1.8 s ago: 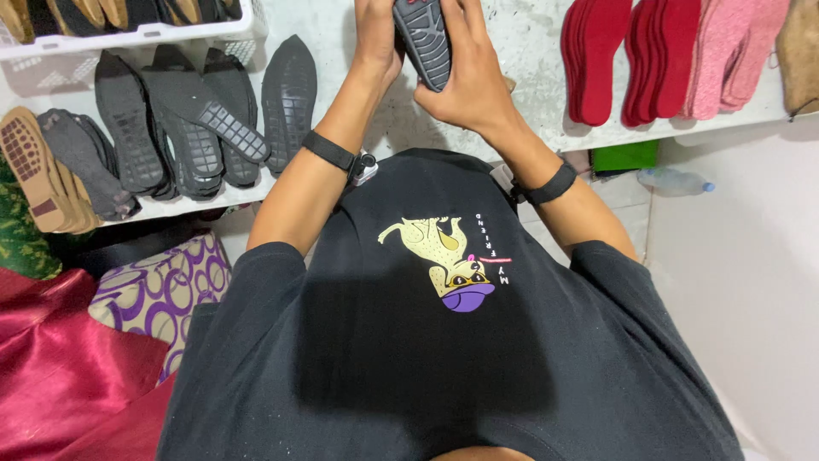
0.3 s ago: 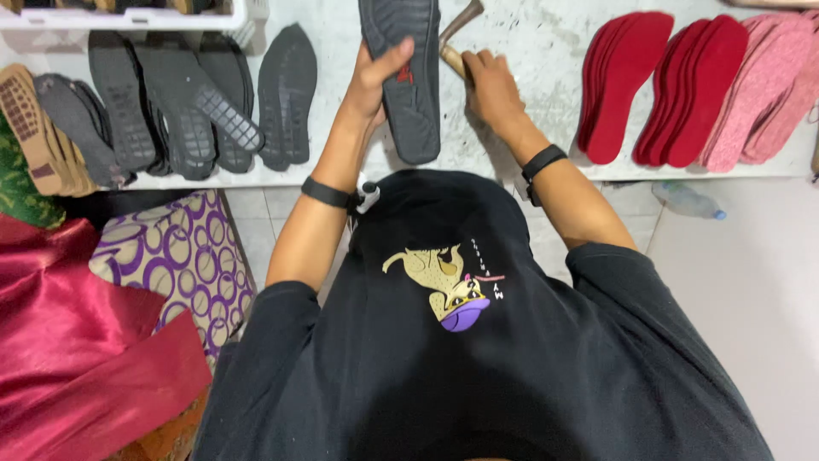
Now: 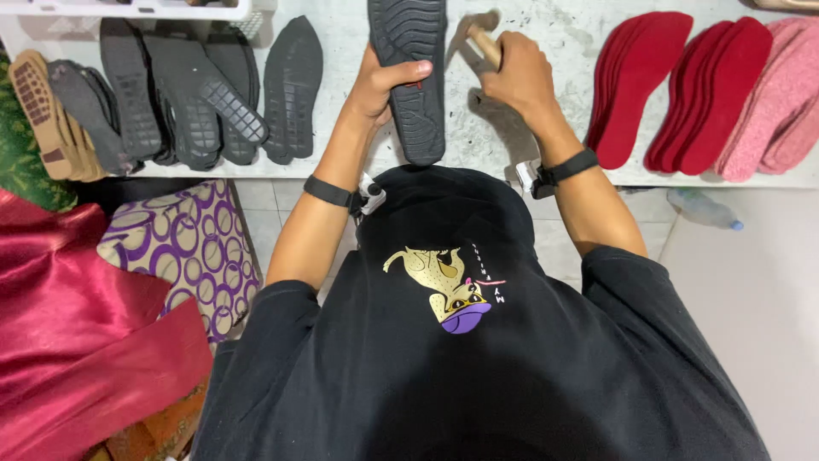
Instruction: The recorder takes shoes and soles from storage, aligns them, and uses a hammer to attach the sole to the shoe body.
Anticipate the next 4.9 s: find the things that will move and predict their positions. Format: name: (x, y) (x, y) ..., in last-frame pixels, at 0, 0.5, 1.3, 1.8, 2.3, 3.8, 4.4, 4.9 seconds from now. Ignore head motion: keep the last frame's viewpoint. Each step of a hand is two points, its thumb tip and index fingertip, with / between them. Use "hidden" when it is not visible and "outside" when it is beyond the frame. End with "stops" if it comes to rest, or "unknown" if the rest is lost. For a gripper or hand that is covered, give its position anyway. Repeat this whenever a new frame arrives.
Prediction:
black shoe with ribbed sole: (412, 67) (405, 65) (402, 75) (407, 79) (411, 92) (409, 93) (407, 86) (413, 90)
hammer with wooden handle: (484, 44) (485, 81) (523, 33) (507, 37) (434, 94) (519, 64) (542, 55) (451, 105)
left hand: (422, 70)/(422, 25) (416, 66)/(418, 32) (411, 84)/(420, 53) (419, 94)/(427, 55) (425, 98)/(433, 52) (412, 107)/(430, 72) (412, 86)/(427, 56) (418, 93)/(425, 57)
right hand: (491, 79)/(498, 58) (468, 110)/(490, 98) (475, 46)/(489, 30) (465, 38)/(476, 10) (443, 110)/(455, 112) (477, 74)/(486, 45) (491, 74)/(506, 80) (463, 125)/(477, 129)

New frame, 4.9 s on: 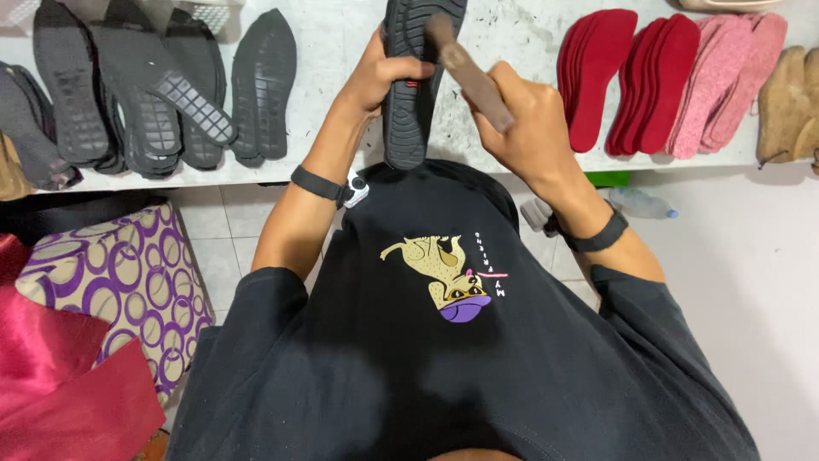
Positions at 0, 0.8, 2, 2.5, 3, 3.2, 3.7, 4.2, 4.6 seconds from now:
black shoe with ribbed sole: (416, 70) (417, 79) (391, 53) (400, 42) (412, 51) (404, 69) (390, 77) (390, 69) (394, 70)
hammer with wooden handle: (468, 73) (530, 29) (484, 138) (484, 143) (445, 125) (443, 122) (435, 142) (459, 133) (526, 92)
left hand: (422, 72)/(428, 39) (422, 79)/(430, 50) (391, 25)/(391, 16) (393, 12)/(394, 6) (370, 27)/(376, 31) (374, 46)/(378, 50) (404, 53)/(396, 51) (392, 48)/(396, 18) (397, 72)/(408, 31)
right hand: (479, 93)/(493, 96) (492, 36)/(504, 28) (478, 140)/(494, 145) (484, 150)/(494, 152) (465, 144)/(475, 149) (452, 142)/(461, 141) (450, 144)/(459, 146) (459, 133)/(471, 140) (491, 89)/(498, 99)

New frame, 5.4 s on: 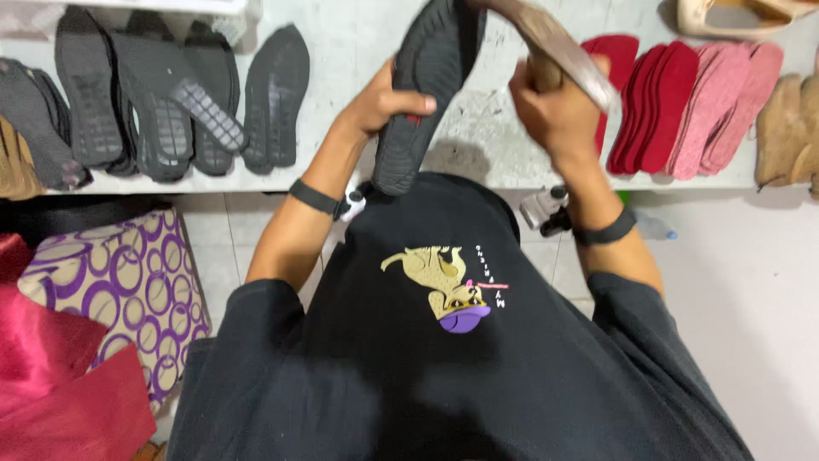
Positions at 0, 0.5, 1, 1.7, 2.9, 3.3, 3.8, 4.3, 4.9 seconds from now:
black shoe with ribbed sole: (425, 95) (427, 89) (421, 86) (424, 92) (414, 89) (412, 80) (404, 81) (417, 70) (405, 65)
hammer with wooden handle: (548, 41) (479, 96) (478, 100) (538, 76) (528, 61) (530, 90) (507, 107) (498, 153) (476, 181)
left hand: (429, 98)/(443, 57) (430, 102)/(444, 50) (428, 95)/(444, 57) (429, 100)/(442, 51) (422, 97)/(437, 70) (413, 80)/(435, 51) (415, 61)/(429, 53) (426, 62)/(423, 13) (417, 44)/(413, 9)
right hand: (522, 59)/(533, 45) (484, 114)/(502, 118) (491, 124)/(502, 126) (517, 90)/(519, 70) (506, 96)/(517, 107) (509, 111)/(525, 121) (501, 120)/(516, 129) (494, 150)/(508, 156) (485, 184)/(499, 182)

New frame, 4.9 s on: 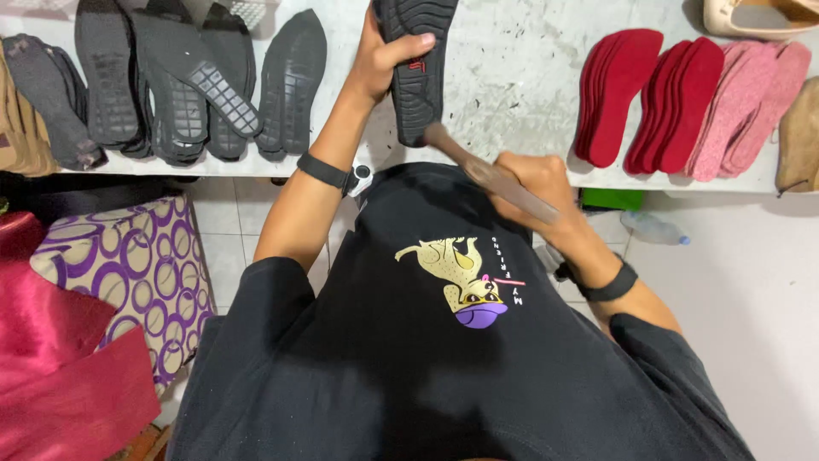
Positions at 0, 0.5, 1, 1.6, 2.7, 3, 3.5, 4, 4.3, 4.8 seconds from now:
black shoe with ribbed sole: (417, 58) (428, 51) (436, 67) (432, 73) (428, 84) (425, 80) (432, 92) (430, 89) (426, 96) (415, 79)
hammer with wooden handle: (486, 173) (465, 156) (473, 143) (464, 173) (460, 150) (484, 143) (457, 138) (503, 58) (532, 49) (569, 18)
left hand: (430, 36)/(427, 2) (428, 24)/(425, 3) (448, 59)/(444, 17) (443, 66)/(442, 11) (437, 85)/(444, 47) (431, 75)/(440, 47) (432, 107)/(442, 63) (429, 103)/(448, 65) (427, 99)/(441, 56) (418, 86)/(427, 59)
right hand: (495, 176)/(509, 174) (463, 172)/(490, 177) (489, 145)/(500, 146) (480, 167)/(497, 167) (471, 158)/(497, 171) (491, 148)/(501, 164) (475, 135)/(498, 148) (513, 91)/(525, 95) (527, 78)/(531, 63) (536, 72)/(549, 74)

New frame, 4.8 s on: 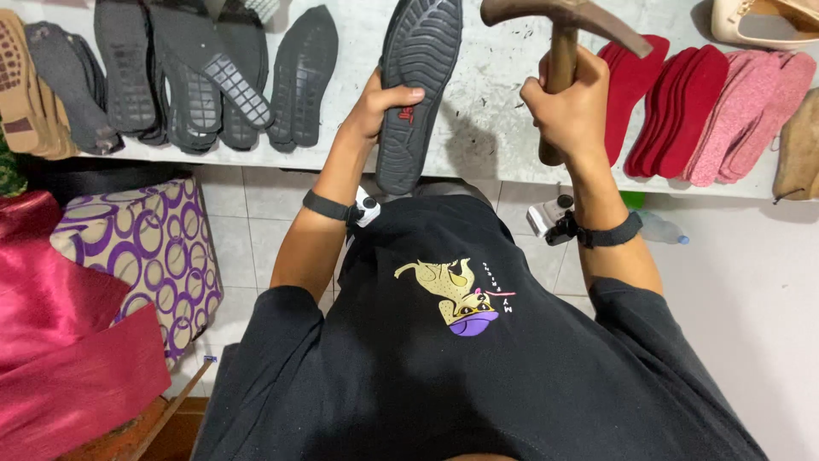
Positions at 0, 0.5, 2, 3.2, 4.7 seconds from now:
black shoe with ribbed sole: (415, 90) (403, 101) (429, 99) hidden (425, 137)
hammer with wooden handle: (563, 32) (520, 54) (555, 71) (447, 204) (582, 123)
left hand: (416, 97)/(426, 70) (404, 94)/(418, 77) (435, 89)/(450, 67) unknown
right hand: (531, 84)/(544, 86) (500, 86)/(509, 77) (534, 105)/(540, 81) (465, 205)/(486, 207) (549, 138)/(555, 134)

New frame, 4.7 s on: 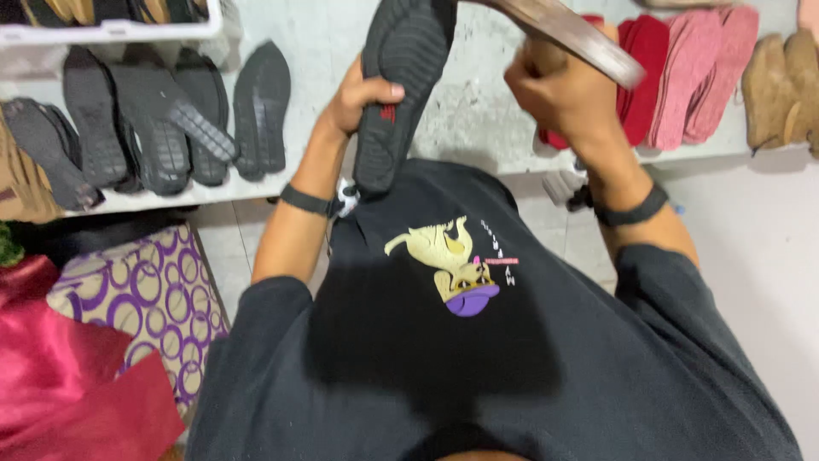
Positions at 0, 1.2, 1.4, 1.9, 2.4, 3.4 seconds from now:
hammer with wooden handle: (553, 28) (467, 68) (491, 39) (496, 16) (477, 77) (537, 15)
left hand: (393, 85)/(410, 40) (401, 74)/(404, 17) (396, 72)/(402, 21) (398, 81)/(402, 37) (395, 87)/(404, 48) (398, 64)/(426, 55)
right hand: (522, 52)/(527, 46) (490, 97)/(504, 99) (503, 65)/(513, 66) (489, 50)/(486, 35) (466, 83)/(475, 75) (448, 59)/(480, 27)

